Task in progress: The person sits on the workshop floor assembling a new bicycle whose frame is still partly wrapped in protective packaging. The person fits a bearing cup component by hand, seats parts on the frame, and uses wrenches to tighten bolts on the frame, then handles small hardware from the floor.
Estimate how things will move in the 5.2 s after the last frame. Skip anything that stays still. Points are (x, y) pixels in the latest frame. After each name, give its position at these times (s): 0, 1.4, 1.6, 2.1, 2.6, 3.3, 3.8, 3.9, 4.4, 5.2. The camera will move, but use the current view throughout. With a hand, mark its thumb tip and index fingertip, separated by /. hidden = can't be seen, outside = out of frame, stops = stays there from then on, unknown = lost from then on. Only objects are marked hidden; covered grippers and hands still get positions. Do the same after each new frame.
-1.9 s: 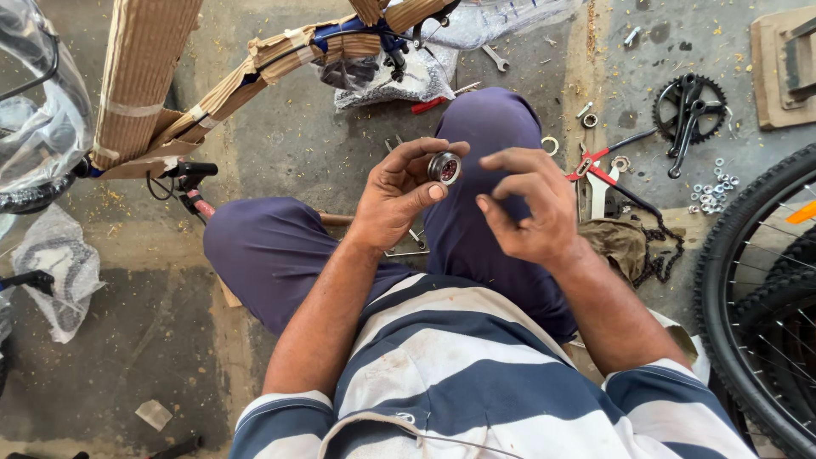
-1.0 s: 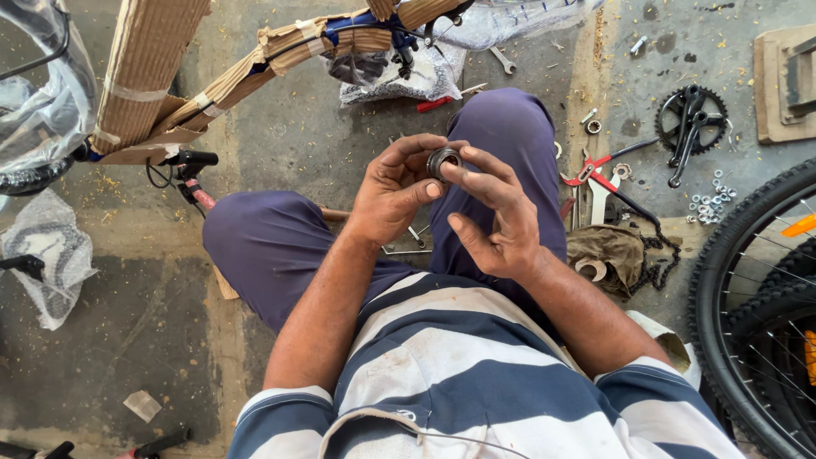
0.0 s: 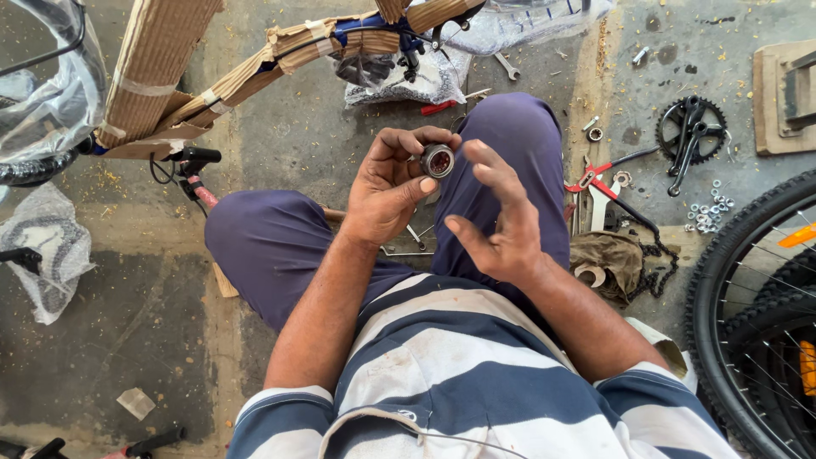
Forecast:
round metal bearing cup: (437, 161) (452, 175) (438, 170) (427, 175) (439, 183) (423, 176) (428, 176) (428, 176) (424, 175) (398, 168)
left hand: (433, 184)/(415, 153) (445, 194)/(434, 174) (436, 192)/(420, 162) (427, 196)/(419, 161) (437, 200)/(435, 174) (424, 197)/(409, 161) (427, 196)/(412, 163) (427, 195)/(411, 164) (423, 194)/(407, 163) (392, 192)/(389, 147)
right hand: (448, 223)/(476, 173) (455, 191)/(460, 180) (456, 203)/(464, 189) (447, 206)/(465, 195) (444, 202)/(459, 195) (436, 215)/(446, 194) (425, 217)/(426, 178) (424, 220)/(426, 181) (441, 222)/(453, 198) (425, 215)/(438, 179)

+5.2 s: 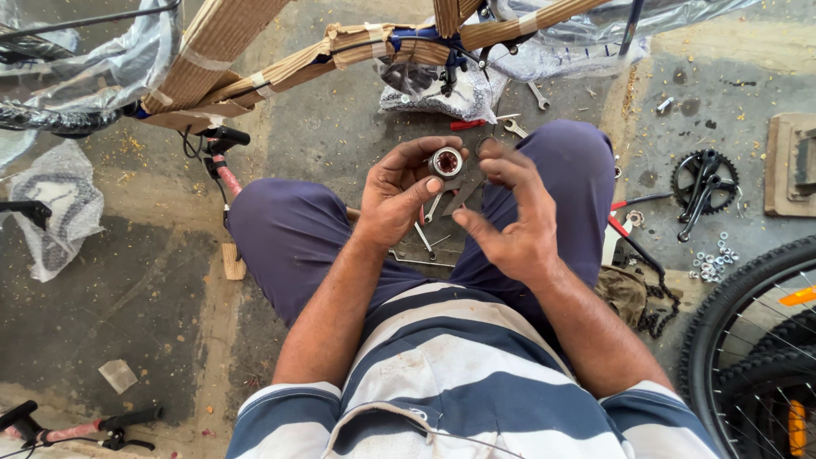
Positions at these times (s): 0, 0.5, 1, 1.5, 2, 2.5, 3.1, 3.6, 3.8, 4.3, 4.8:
round metal bearing cup: (446, 162) (445, 166) (438, 176) (440, 179) (440, 184) (445, 186) (443, 179) (444, 175) stops
left hand: (437, 184)/(440, 142) (440, 187)/(438, 139) (421, 170)/(448, 156) (427, 171)/(450, 157) (430, 169)/(457, 169) (438, 178)/(460, 172) (433, 173)/(459, 161) (436, 180)/(455, 158) (436, 190)/(452, 160) (432, 192)/(445, 159) (440, 191)/(450, 160)
right hand: (466, 209)/(487, 176) (476, 199)/(480, 163) (478, 202)/(457, 174) (470, 199)/(476, 175) (479, 198)/(445, 185) (464, 218)/(458, 198) (466, 217)/(476, 214) (460, 217)/(469, 211) (463, 224)/(481, 206) (466, 220)/(485, 191) (471, 216)/(504, 179)

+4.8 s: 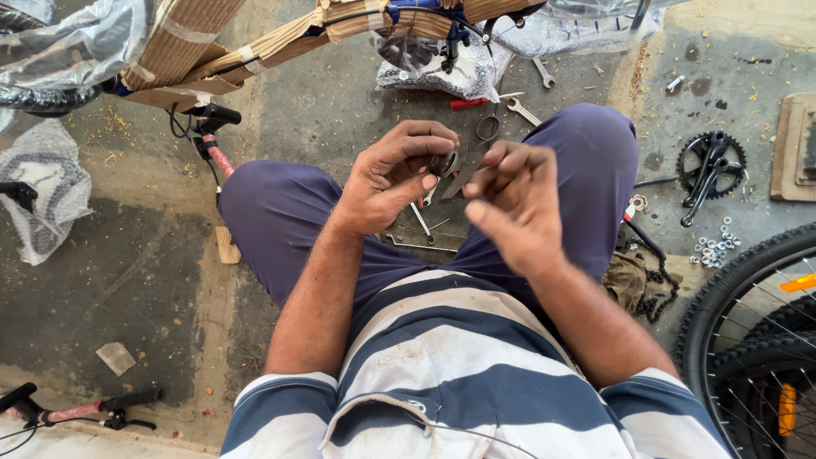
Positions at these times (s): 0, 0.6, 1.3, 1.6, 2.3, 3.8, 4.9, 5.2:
round metal bearing cup: (444, 162) (444, 157) (438, 155) (424, 148) (434, 154) (445, 159) (460, 172) (450, 171)
left hand: (436, 182)/(448, 148) (431, 175)/(441, 133) (424, 168)/(430, 127) (406, 158)/(418, 122) (423, 172)/(428, 140) (436, 176)/(433, 120) (462, 192)/(441, 128) (431, 172)/(448, 145)
right hand: (470, 208)/(504, 170) (468, 185)/(481, 164) (482, 148)/(492, 129) (457, 176)/(463, 140) (447, 198)/(443, 159) (461, 208)/(469, 186) (481, 178)/(488, 153) (476, 194)/(484, 161)

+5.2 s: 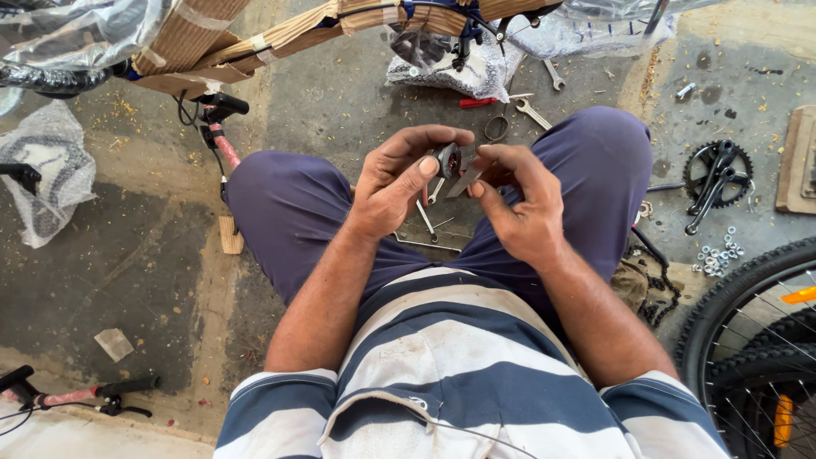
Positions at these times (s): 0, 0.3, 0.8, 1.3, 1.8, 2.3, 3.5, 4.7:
left hand: (429, 161)/(447, 134) (437, 159)/(458, 139) (441, 165)/(463, 148) (442, 165)/(463, 147) (444, 161)/(462, 148) (451, 171)/(463, 155) (423, 150)/(448, 137) (421, 152)/(442, 133)
right hand: (474, 186)/(484, 152) (489, 185)/(463, 170) (492, 186)/(463, 173) (473, 199)/(495, 182) (482, 199)/(490, 195) (473, 205)/(469, 186) (464, 199)/(489, 161) (481, 202)/(534, 129)

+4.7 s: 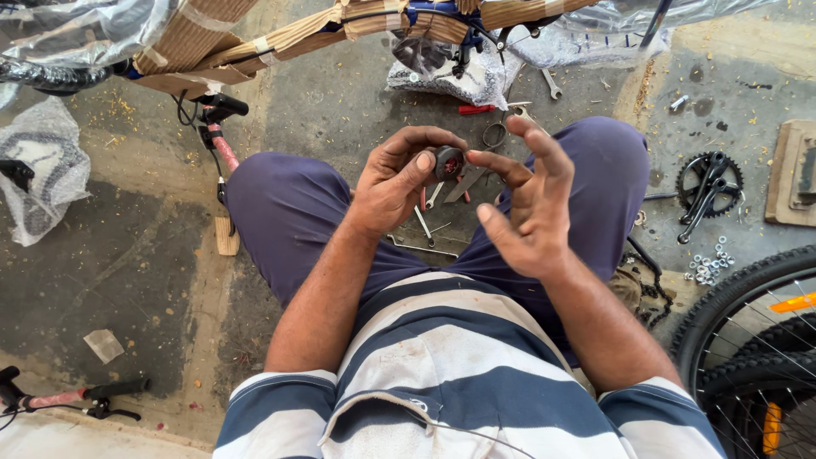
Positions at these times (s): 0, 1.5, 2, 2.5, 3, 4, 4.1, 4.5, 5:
round metal bearing cup: (447, 163) (451, 167) (436, 150) (441, 159) (448, 166) (455, 159) stops
left hand: (423, 156)/(444, 137) (446, 178)/(453, 151) (413, 137)/(421, 146) (421, 138)/(446, 138) (435, 147)/(456, 153) (448, 184)/(437, 138) (451, 183)/(440, 139) (446, 181)/(436, 138) (443, 166)/(456, 133)
right hand: (482, 206)/(536, 135) (465, 216)/(508, 146) (491, 202)/(544, 134) (476, 198)/(516, 144) (460, 204)/(461, 185) (472, 224)/(525, 158) (459, 228)/(493, 165) (478, 211)/(465, 196) (491, 196)/(533, 149)

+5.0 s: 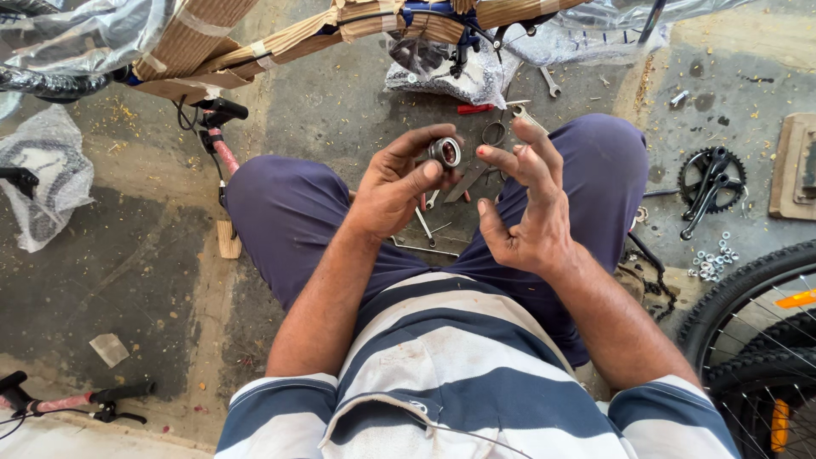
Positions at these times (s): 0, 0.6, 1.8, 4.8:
round metal bearing cup: (445, 153) (448, 160) (418, 156) hidden
left hand: (437, 166)/(449, 132) (437, 155)/(447, 143) (418, 167)/(411, 141) (465, 398)/(466, 399)
right hand: (485, 195)/(525, 146) (469, 213)/(437, 224) (618, 259)/(662, 242) unknown

